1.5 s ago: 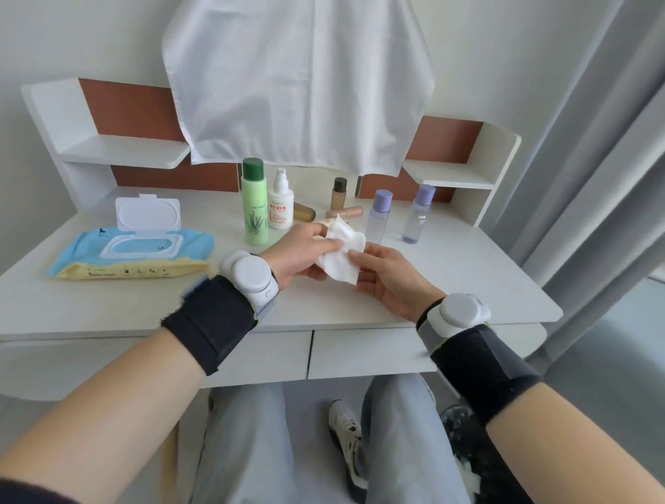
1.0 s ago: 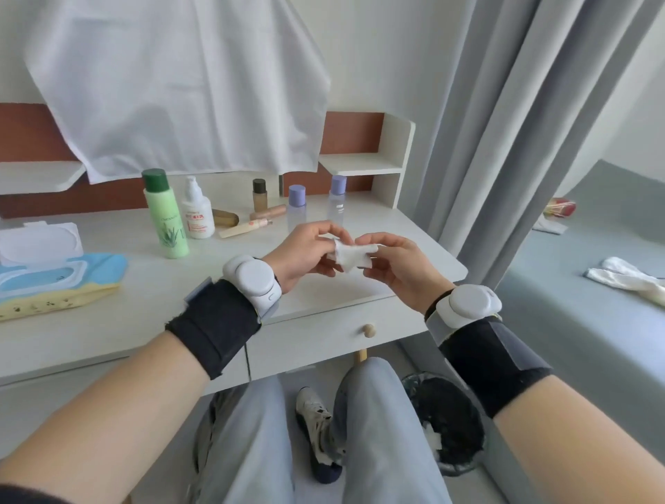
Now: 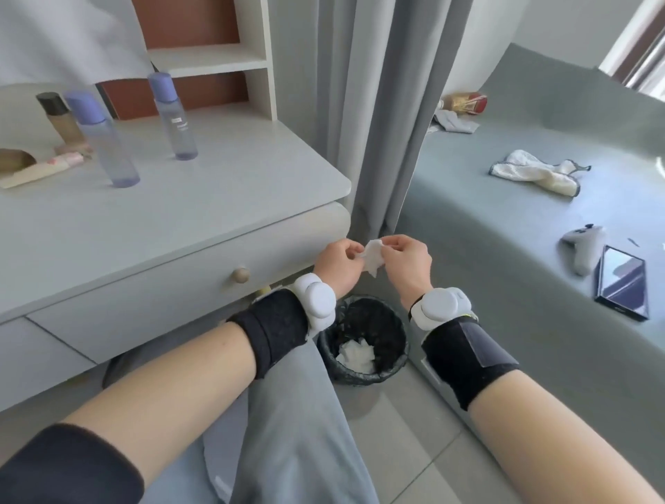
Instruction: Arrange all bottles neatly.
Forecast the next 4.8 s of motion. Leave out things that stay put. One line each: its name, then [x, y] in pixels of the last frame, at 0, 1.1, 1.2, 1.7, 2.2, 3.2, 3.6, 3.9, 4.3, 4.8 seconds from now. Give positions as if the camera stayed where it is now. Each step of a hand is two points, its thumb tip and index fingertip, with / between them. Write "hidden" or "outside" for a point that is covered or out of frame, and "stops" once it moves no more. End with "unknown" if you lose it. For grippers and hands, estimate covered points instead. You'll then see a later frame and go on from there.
left hand: [362, 257]/[365, 250] [43, 145]/[33, 111] outside outside outside outside outside outside outside outside
right hand: [385, 249]/[378, 242] [93, 106]/[88, 92] [2, 97]/outside outside outside outside outside outside outside outside

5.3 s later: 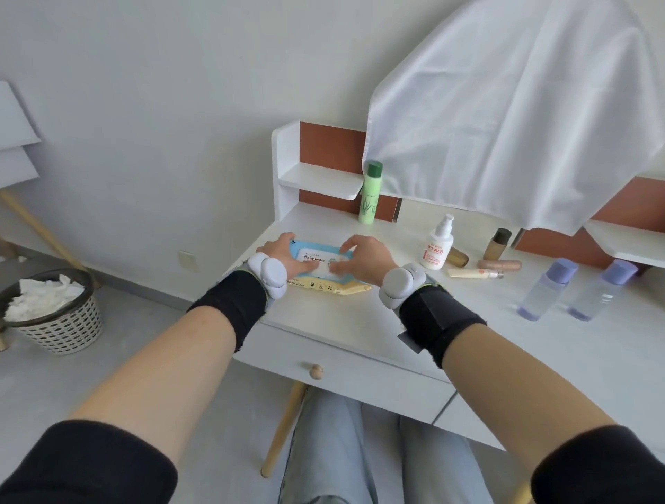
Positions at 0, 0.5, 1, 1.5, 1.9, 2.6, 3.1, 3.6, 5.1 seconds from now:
blue and yellow wet wipes pack: [320, 266] [331, 256] [337, 178] [329, 171] [329, 168] [322, 170] stops
clear bottle with purple cap: [547, 290] [547, 290] [547, 290] [547, 290] [547, 290] [547, 290] [547, 290] [547, 290] [393, 233]
white spray bottle: [439, 245] [439, 245] [439, 245] [439, 245] [439, 245] [439, 245] [439, 245] [459, 244] [448, 249]
left hand: [317, 263]/[292, 237] [304, 246]/[297, 227] [300, 174]/[305, 168] [316, 169]/[315, 166] [331, 166]/[319, 157] [368, 182]/[367, 175] [438, 255]/[420, 227] [459, 262]/[443, 249] [395, 257]/[380, 245]
right hand: [328, 264]/[339, 253] [352, 250]/[363, 235] [355, 173]/[369, 162] [341, 179]/[345, 171] [348, 202]/[345, 194] [398, 190]/[394, 175] [477, 235]/[472, 207] [505, 243]/[495, 220] [396, 222]/[393, 205]

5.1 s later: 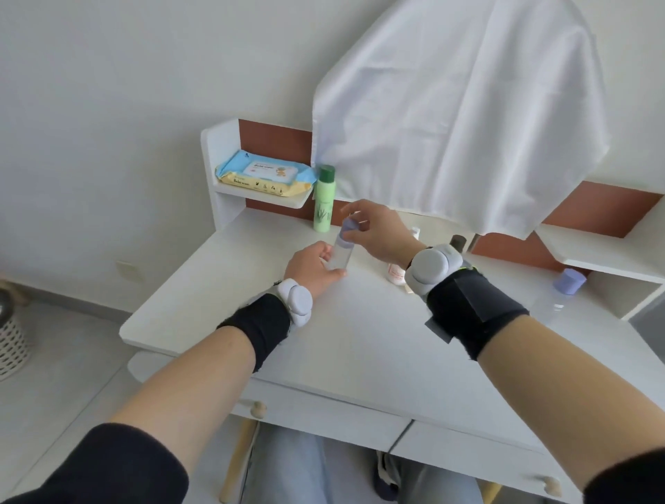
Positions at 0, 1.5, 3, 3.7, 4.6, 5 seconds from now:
clear bottle with purple cap: [343, 245] [343, 204] stops
clear bottle with purple cap: [556, 297] [556, 297] [556, 297] [556, 297] [425, 267] [361, 249]
left hand: [347, 270]/[332, 257] [326, 224]/[316, 218] [342, 257]/[338, 248] [499, 321]/[498, 309] [418, 294]/[408, 282] [357, 273]/[350, 265]
right hand: [345, 235]/[341, 215] [338, 226]/[348, 217] [362, 269]/[364, 258] [548, 307]/[591, 294] [411, 285]/[421, 272] [355, 268]/[364, 252]

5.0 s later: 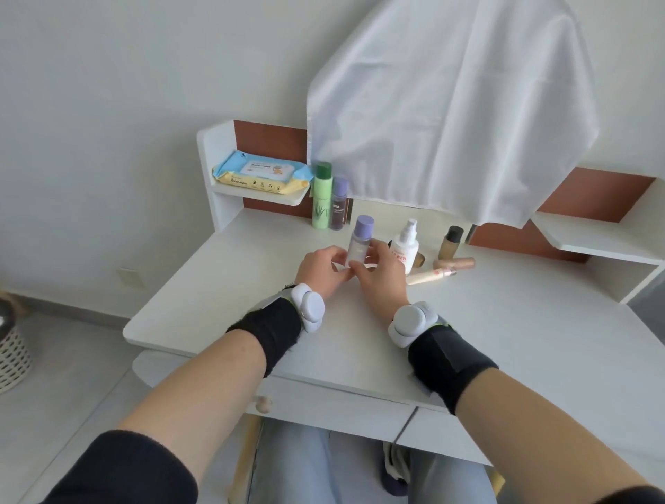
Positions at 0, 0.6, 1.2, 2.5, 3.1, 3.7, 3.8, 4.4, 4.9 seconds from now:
clear bottle with purple cap: [359, 242] [356, 208] stops
white spray bottle: [404, 248] [404, 248] [404, 248] [404, 248] [393, 240] [383, 231] [379, 227] [371, 210] [371, 210]
left hand: [356, 266]/[349, 259] [332, 229]/[309, 215] [339, 225]/[314, 215] [375, 262]/[375, 244] [396, 260]/[382, 244] [387, 246]/[374, 243] [375, 243]/[372, 243] [364, 234]/[358, 234] [365, 237]/[370, 237]
right hand: [354, 262]/[362, 245] [351, 224]/[361, 212] [353, 223]/[361, 211] [382, 253]/[385, 248] [420, 268]/[410, 254] [396, 243]/[407, 228] [376, 233]/[393, 223] [365, 221]/[382, 214] [364, 220]/[381, 212]

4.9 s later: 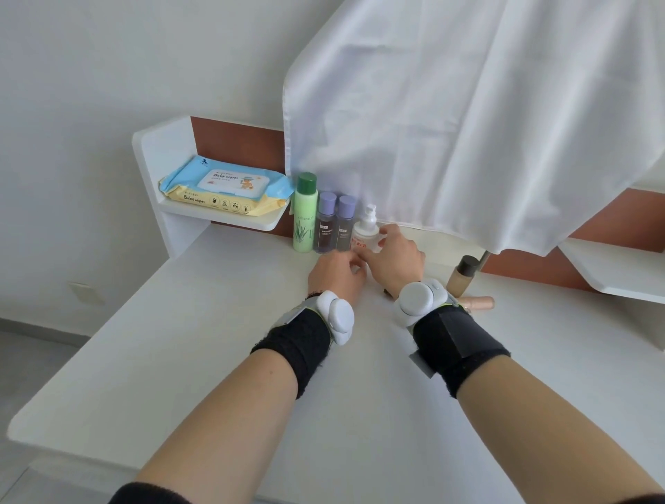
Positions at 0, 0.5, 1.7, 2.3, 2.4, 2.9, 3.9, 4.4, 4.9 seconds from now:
tan foundation bottle with black cap: [403, 291] [403, 291] [403, 291] [403, 291] [403, 291] [398, 292] [375, 296] [378, 290] [370, 280]
slim cream cosmetic tube: [451, 315] [451, 315] [451, 315] [451, 315] [451, 315] [451, 315] [425, 315] [411, 260] [391, 241]
left hand: [358, 265]/[364, 264] [367, 269]/[374, 255] [363, 267]/[371, 262] [363, 270]/[372, 262] [364, 274]/[374, 268] [379, 300]/[380, 285] [348, 291]/[371, 283] [381, 290]/[380, 284] [370, 276]/[371, 272]
right hand: [356, 244]/[378, 233] [378, 209]/[370, 202] [358, 236]/[370, 218] [381, 229]/[386, 220] [406, 234]/[396, 226] [403, 289]/[406, 277] [451, 313]/[428, 301] [403, 266]/[411, 259] [385, 261]/[385, 251]

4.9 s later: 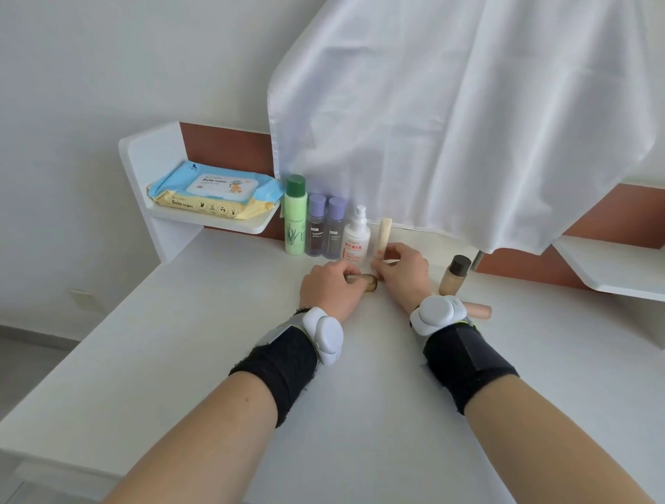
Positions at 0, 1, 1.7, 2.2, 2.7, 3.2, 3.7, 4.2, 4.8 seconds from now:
pinkish beige cosmetic tube: [476, 310] [476, 310] [497, 362] [438, 308] [402, 273] [396, 262] [395, 262] [394, 261] [389, 245]
left hand: [361, 278]/[362, 274] [350, 278]/[353, 270] [352, 299]/[355, 289] [360, 305]/[359, 291] [371, 287]/[355, 290] [371, 281]/[363, 266] stops
right hand: [376, 262]/[377, 252] [375, 267]/[383, 247] [508, 363]/[486, 354] [448, 325]/[436, 307] [403, 288]/[398, 276] [388, 272]/[392, 261] [388, 277]/[394, 254] [386, 275]/[394, 264] [385, 260]/[388, 249]

